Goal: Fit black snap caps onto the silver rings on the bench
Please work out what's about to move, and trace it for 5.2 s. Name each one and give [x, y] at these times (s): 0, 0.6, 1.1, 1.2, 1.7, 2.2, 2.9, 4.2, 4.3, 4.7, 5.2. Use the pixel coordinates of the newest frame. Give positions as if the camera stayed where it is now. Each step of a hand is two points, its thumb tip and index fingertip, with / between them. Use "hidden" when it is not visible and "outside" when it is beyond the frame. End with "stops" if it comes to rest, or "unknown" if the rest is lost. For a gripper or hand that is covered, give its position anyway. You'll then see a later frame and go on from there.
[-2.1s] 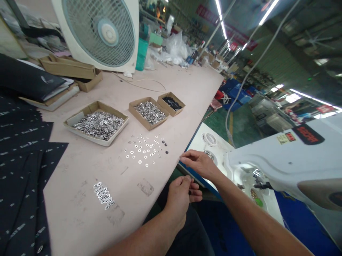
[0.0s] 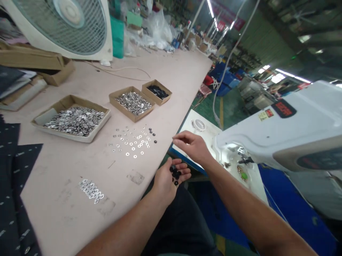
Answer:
handful of black snap caps: [175, 174] [175, 175] [173, 171] [173, 169] [175, 171] [177, 173] [182, 178] [183, 180] [183, 180] [182, 178] [179, 175]
left hand: [171, 159]/[180, 161] [176, 161]/[183, 163] [174, 159]/[181, 159] [174, 158]/[181, 159] [174, 159]/[181, 159] [174, 159]/[182, 161] [176, 161]/[188, 166] [177, 163]/[190, 168] [177, 163]/[190, 168] [176, 161]/[188, 166] [170, 157]/[186, 163]
right hand: [174, 142]/[173, 141] [178, 186]/[176, 182] [176, 174]/[175, 176] [174, 173]/[175, 173] [174, 172]/[172, 174] [180, 161]/[178, 162] [147, 126]/[148, 128] [142, 131]/[145, 132] [142, 131]/[145, 131] [144, 126]/[146, 129] [173, 156]/[172, 156]

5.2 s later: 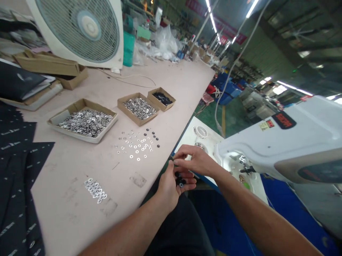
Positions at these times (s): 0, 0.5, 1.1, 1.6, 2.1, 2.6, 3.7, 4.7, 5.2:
handful of black snap caps: [180, 179] [179, 183] [180, 181] [183, 184] [183, 183] [184, 184] [184, 185] [184, 185] [180, 181]
left hand: [172, 161]/[187, 168] [172, 161]/[185, 166] [173, 161]/[189, 169] [176, 163]/[191, 171] [177, 164]/[192, 172] [178, 164]/[192, 172] [178, 164]/[192, 173] [178, 165]/[192, 173] [172, 162]/[188, 169]
right hand: [175, 160]/[174, 160] [178, 174]/[174, 176] [174, 159]/[174, 157] [156, 138]/[154, 136] [152, 135]/[148, 137] [151, 135]/[149, 135] [153, 139]/[148, 137] [152, 138]/[152, 141] [180, 167]/[176, 167]

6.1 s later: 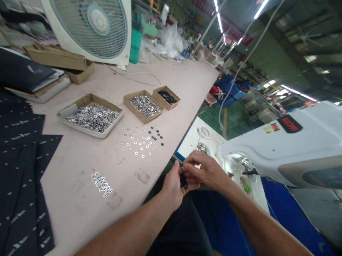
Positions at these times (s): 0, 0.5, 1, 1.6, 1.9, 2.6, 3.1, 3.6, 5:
right hand: [186, 164]/[185, 167] [160, 139]/[159, 142] [158, 139]/[159, 142] [159, 138]/[161, 142] [159, 141]/[160, 144] [157, 147]/[157, 147] [160, 141]/[159, 143] [161, 141]/[160, 142] [183, 180]/[179, 177]

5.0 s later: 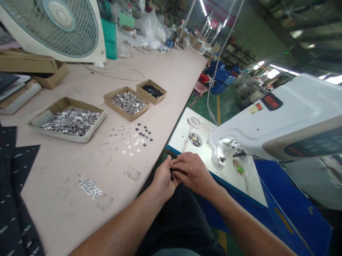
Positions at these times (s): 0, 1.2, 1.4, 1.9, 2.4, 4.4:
handful of black snap caps: [172, 175] [174, 168] [175, 169] hidden hidden hidden
black snap cap: hidden hidden hidden hidden [152, 140] [137, 148]
right hand: [174, 171]/[170, 168] [177, 161]/[177, 163] [179, 159]/[179, 161] [178, 157]/[179, 160] [152, 141]/[155, 143] [138, 148]/[140, 150]

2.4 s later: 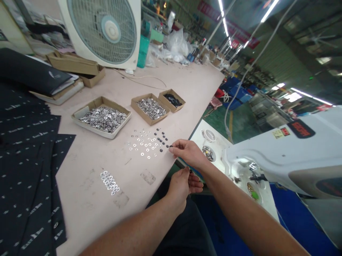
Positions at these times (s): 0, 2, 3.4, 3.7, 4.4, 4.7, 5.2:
black snap cap: [170, 147] [155, 152] hidden hidden [155, 155] stops
right hand: [171, 149]/[173, 151] [156, 153]/[157, 155] [151, 156]/[151, 156] [156, 152]/[154, 153] [188, 168]/[186, 170] [185, 162]/[186, 166] [161, 145]/[162, 149]

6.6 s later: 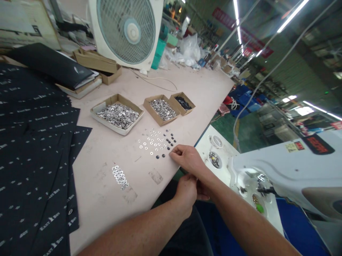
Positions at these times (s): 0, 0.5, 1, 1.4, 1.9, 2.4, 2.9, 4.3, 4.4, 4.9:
handful of black snap caps: hidden hidden hidden [193, 199] [195, 234] outside outside outside outside [186, 240]
left hand: [197, 172]/[206, 178] [197, 172]/[205, 179] [194, 171]/[201, 178] [195, 182]/[203, 190] [192, 227]/[204, 234] [193, 255]/outside [194, 249]/outside [188, 242]/[197, 251] [191, 241]/[200, 251] [188, 219]/[198, 225]
right hand: [172, 154]/[172, 156] [170, 148]/[170, 150] [185, 153]/[183, 153] [208, 215]/[208, 204] outside outside outside outside outside [204, 236]/[200, 235]

